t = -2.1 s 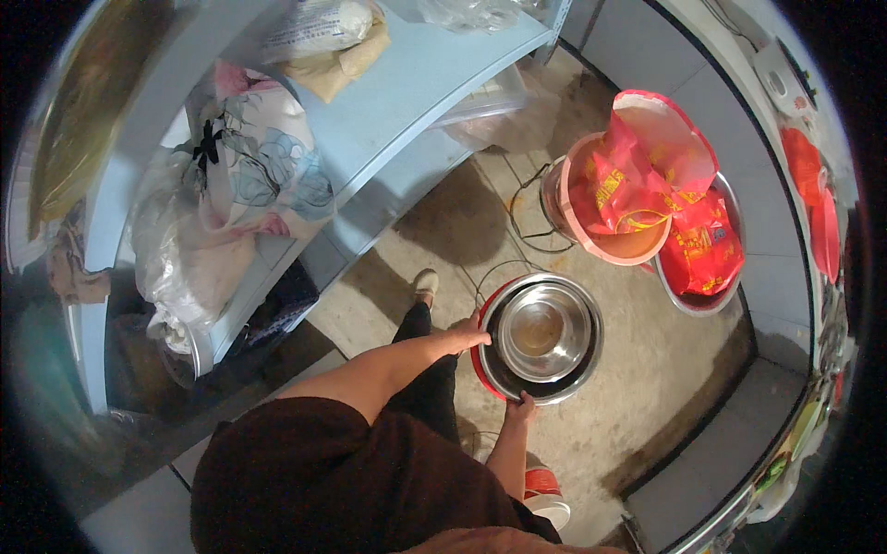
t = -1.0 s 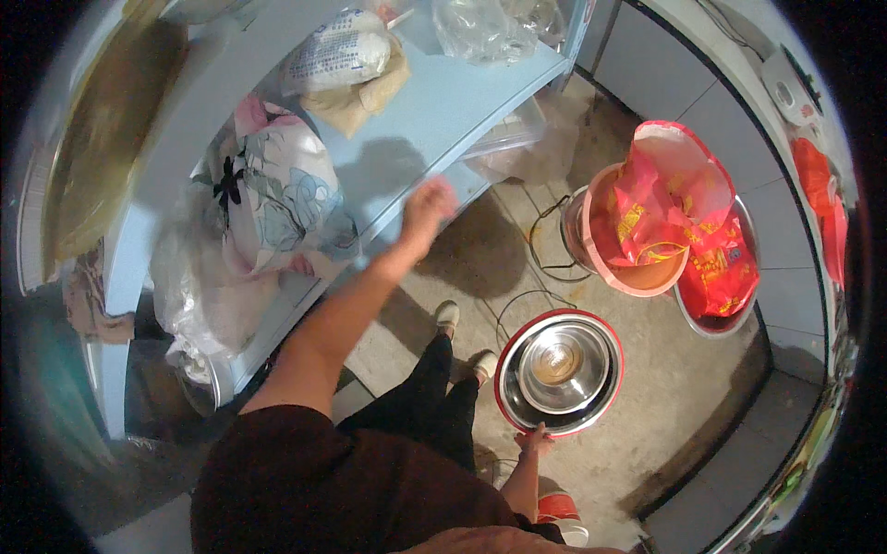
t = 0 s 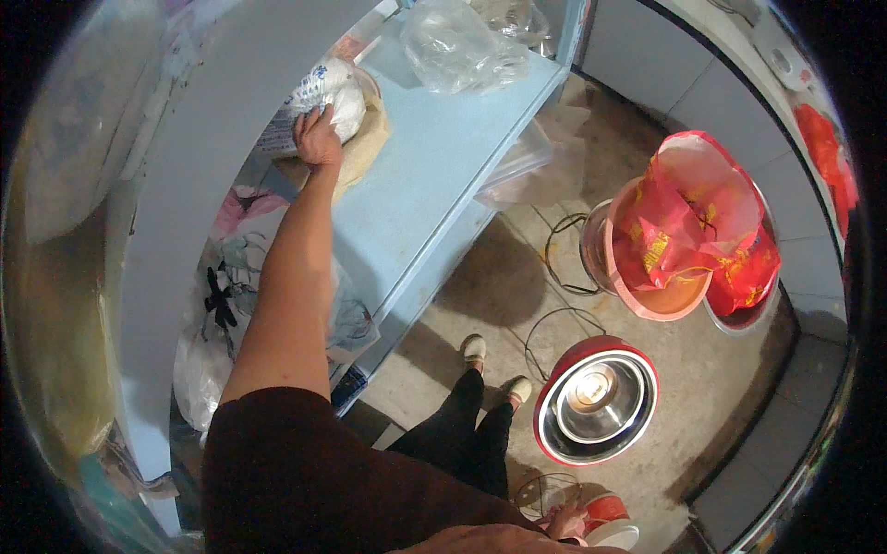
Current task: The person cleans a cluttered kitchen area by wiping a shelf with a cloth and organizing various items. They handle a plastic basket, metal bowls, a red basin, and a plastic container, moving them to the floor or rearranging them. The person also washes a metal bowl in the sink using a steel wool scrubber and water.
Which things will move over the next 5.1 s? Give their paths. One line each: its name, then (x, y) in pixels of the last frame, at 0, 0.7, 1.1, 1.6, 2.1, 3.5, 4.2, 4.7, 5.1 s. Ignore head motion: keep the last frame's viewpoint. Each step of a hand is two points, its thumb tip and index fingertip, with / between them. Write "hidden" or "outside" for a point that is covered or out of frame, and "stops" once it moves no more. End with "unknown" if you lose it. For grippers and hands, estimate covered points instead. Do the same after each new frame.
filled white plastic bag with blue print: (319, 102) (322, 95) (375, 120) (509, 272) (547, 394) (403, 490) (213, 377) (212, 346) (215, 371)
left hand: (330, 122)/(329, 103) (250, 109)/(253, 99) (293, 145)/(296, 132) (375, 234)/(377, 218) (387, 299)/(440, 271) (360, 492)/(387, 469) (207, 411)/(198, 396) (220, 378)/(204, 379) (256, 394)/(227, 389)
right hand: (576, 499)/(580, 502) (604, 483)/(606, 481) (599, 436)/(601, 430) (601, 364)/(617, 314) (604, 419)/(639, 377) (523, 456)/(512, 445) (484, 454)/(478, 437) (542, 451)/(537, 435) (563, 444)/(560, 430)

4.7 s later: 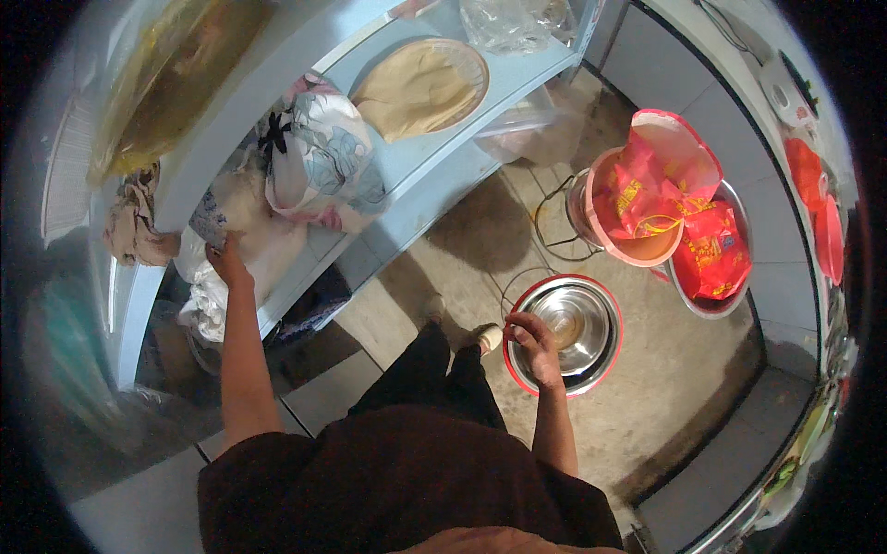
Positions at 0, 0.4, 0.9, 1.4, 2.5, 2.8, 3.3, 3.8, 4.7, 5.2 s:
beige woven cloth: (413, 90) (413, 90) (415, 91) (386, 69) (388, 68) (448, 107) (464, 220) (558, 283) (546, 269) (551, 262)
left hand: (229, 233)/(208, 241) (275, 220)/(249, 212) (417, 123)/(411, 115) (338, 75)/(342, 77) (319, 51)/(312, 43) (351, 71)/(357, 65) unknown
right hand: (517, 331)/(513, 319) (536, 335)/(534, 325) (506, 313)/(505, 306) (503, 300)/(502, 292) (486, 140)/(492, 143) (503, 151)/(496, 142) (574, 286)/(586, 292) (646, 330)/(657, 321) (609, 311)/(614, 295) (595, 310)/(587, 288)

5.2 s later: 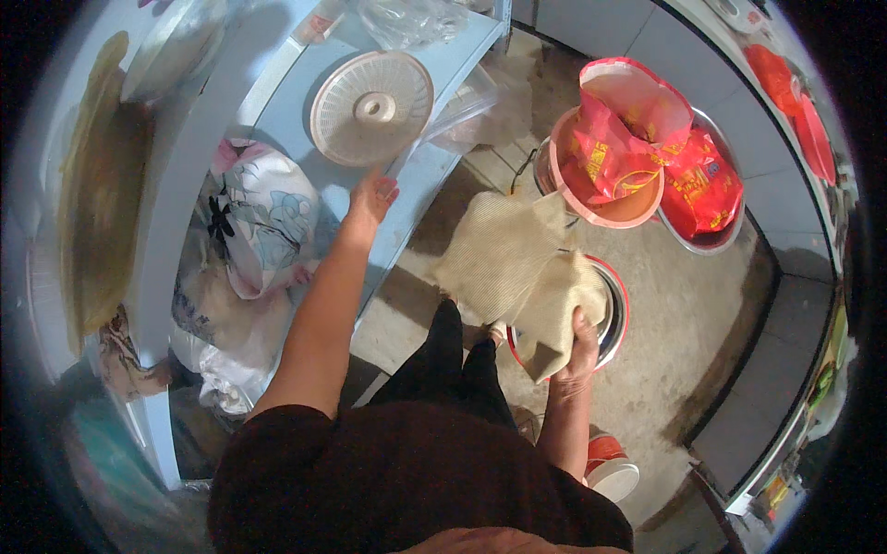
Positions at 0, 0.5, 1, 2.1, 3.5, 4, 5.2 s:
beige woven cloth: (524, 277) (488, 262) (488, 259) (607, 360) (586, 335) stops
round white plastic basket: (371, 108) (338, 102) (317, 90) (566, 320) (573, 262) stops
clear plastic bag: (410, 21) (410, 21) (410, 21) (410, 21) (410, 21) outside (518, 324)
left hand: (376, 171)/(382, 174) (327, 149)/(332, 147) (317, 139)/(322, 131) (522, 313)/(520, 306) (404, 35)/(352, 55) (365, 5)/outside (464, 313)/(492, 308)
right hand: (583, 312)/(572, 285) (533, 296)/(532, 271) (527, 289)/(527, 268) (640, 395)/(636, 375) (589, 376)/(597, 387) (586, 388)/(598, 393) (515, 336)/(534, 308)

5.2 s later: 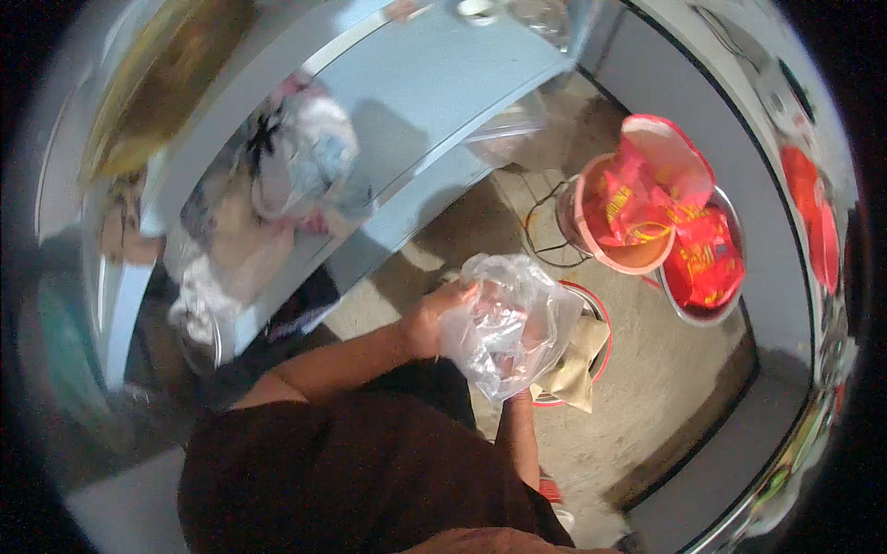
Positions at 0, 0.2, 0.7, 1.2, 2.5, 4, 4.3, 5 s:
clear plastic bag: (507, 324) (512, 308) (534, 255) (522, 284) (503, 294) (426, 107) (421, 110) (426, 119)
brown rag: (125, 222) (125, 222) (125, 222) (139, 170) (398, 155) (342, 89) (333, 79) (410, 40)
left hand: (468, 285)/(494, 290) (452, 293)/(473, 281) (340, 312)/(344, 307) (146, 177)/(109, 157) (406, 156)/(387, 136) (329, 94)/(306, 96) (324, 77)/(302, 84) (400, 8)/outside
right hand: (500, 336)/(526, 316) (515, 338)/(535, 319) (519, 314)/(530, 297) (510, 331)/(529, 315) (473, 320)/(493, 313) (424, 138)/(426, 131) stops

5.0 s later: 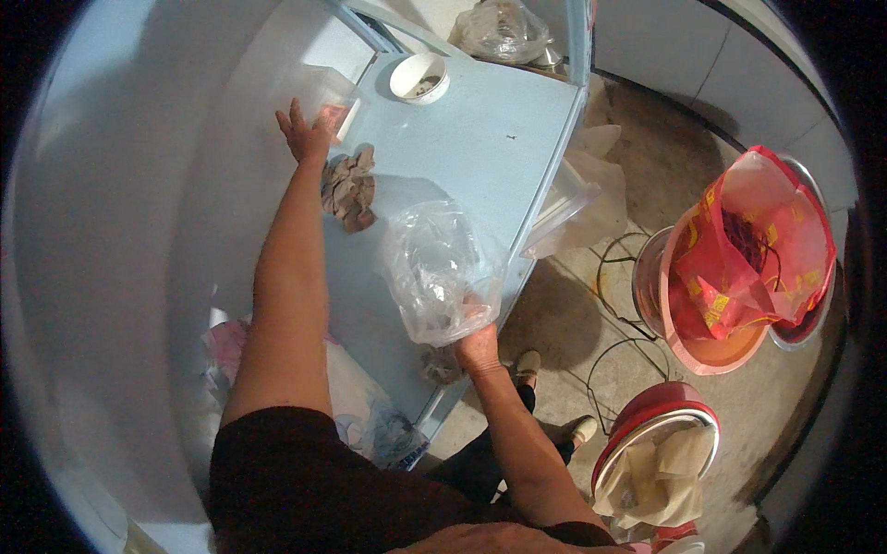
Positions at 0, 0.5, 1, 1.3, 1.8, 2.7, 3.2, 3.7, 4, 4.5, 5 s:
clear plastic bag: (441, 274) (443, 272) (444, 270) (448, 271) (449, 271) (693, 320) (704, 401) (693, 412) (680, 413) (681, 411) (694, 418)
brown rag: (349, 187) (349, 187) (349, 187) (349, 187) (349, 187) (349, 187) (349, 187) (362, 174) (348, 176) (287, 221) (569, 280)
clear plastic container with red label: (324, 105) (336, 115) (348, 134) (362, 137) (352, 134) (574, 239) (643, 362) (647, 361) (636, 362) (632, 364) (651, 361)
left hand: (325, 115)/(295, 98) (346, 161)/(321, 140) (361, 197)/(331, 188) (329, 169)/(335, 176) (326, 191)/(328, 178) (472, 234)/(510, 225) (559, 363)/(573, 337) (391, 178)/(365, 156) (350, 176)/(335, 165) (303, 225)/(290, 216) (557, 276)/(564, 263)
right hand: (450, 317)/(456, 300) (454, 312)/(458, 301) (453, 314)/(457, 302) (453, 316)/(458, 304) (454, 316)/(457, 303) (632, 364)/(619, 346) (639, 422)/(645, 380) (653, 428)/(644, 395) (646, 427)/(635, 396) (645, 429)/(635, 399) (659, 435)/(652, 397)

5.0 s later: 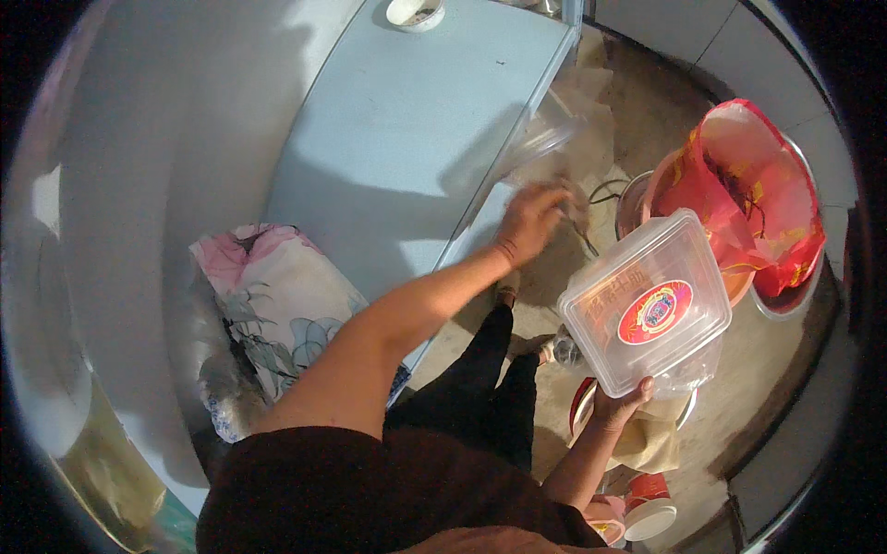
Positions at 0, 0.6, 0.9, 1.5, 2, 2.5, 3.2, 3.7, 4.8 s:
clear plastic bag: (685, 368) (682, 356) (679, 364) (683, 368) (683, 364) (685, 344) (629, 272) (519, 245) (683, 299)
brown rag: (565, 208) (268, 156) (293, 96) (589, 197) (344, 84) (416, 64) stops
clear plastic container with red label: (644, 303) (648, 299) (644, 301) (648, 299) (647, 299) (649, 302) (606, 273) hidden (549, 303)
small white bowl with spices: (414, 12) (414, 12) (414, 12) (414, 12) (414, 12) outside outside (775, 190) (732, 395)
left hand: (549, 204)/(557, 191) (273, 147)/(254, 148) (296, 97)/(292, 96) (553, 182)/(563, 160) (347, 96)/(346, 92) outside/(391, 8) (532, 57)/outside (642, 236)/(571, 75) (634, 374)/(628, 266)
right hand: (650, 381)/(642, 341) (647, 376)/(631, 337) (639, 380)/(625, 342) (645, 379)/(635, 338) (642, 380)/(627, 341) (634, 379)/(622, 339) (561, 333)/(560, 292) (448, 258)/(469, 249) (618, 341)/(652, 325)

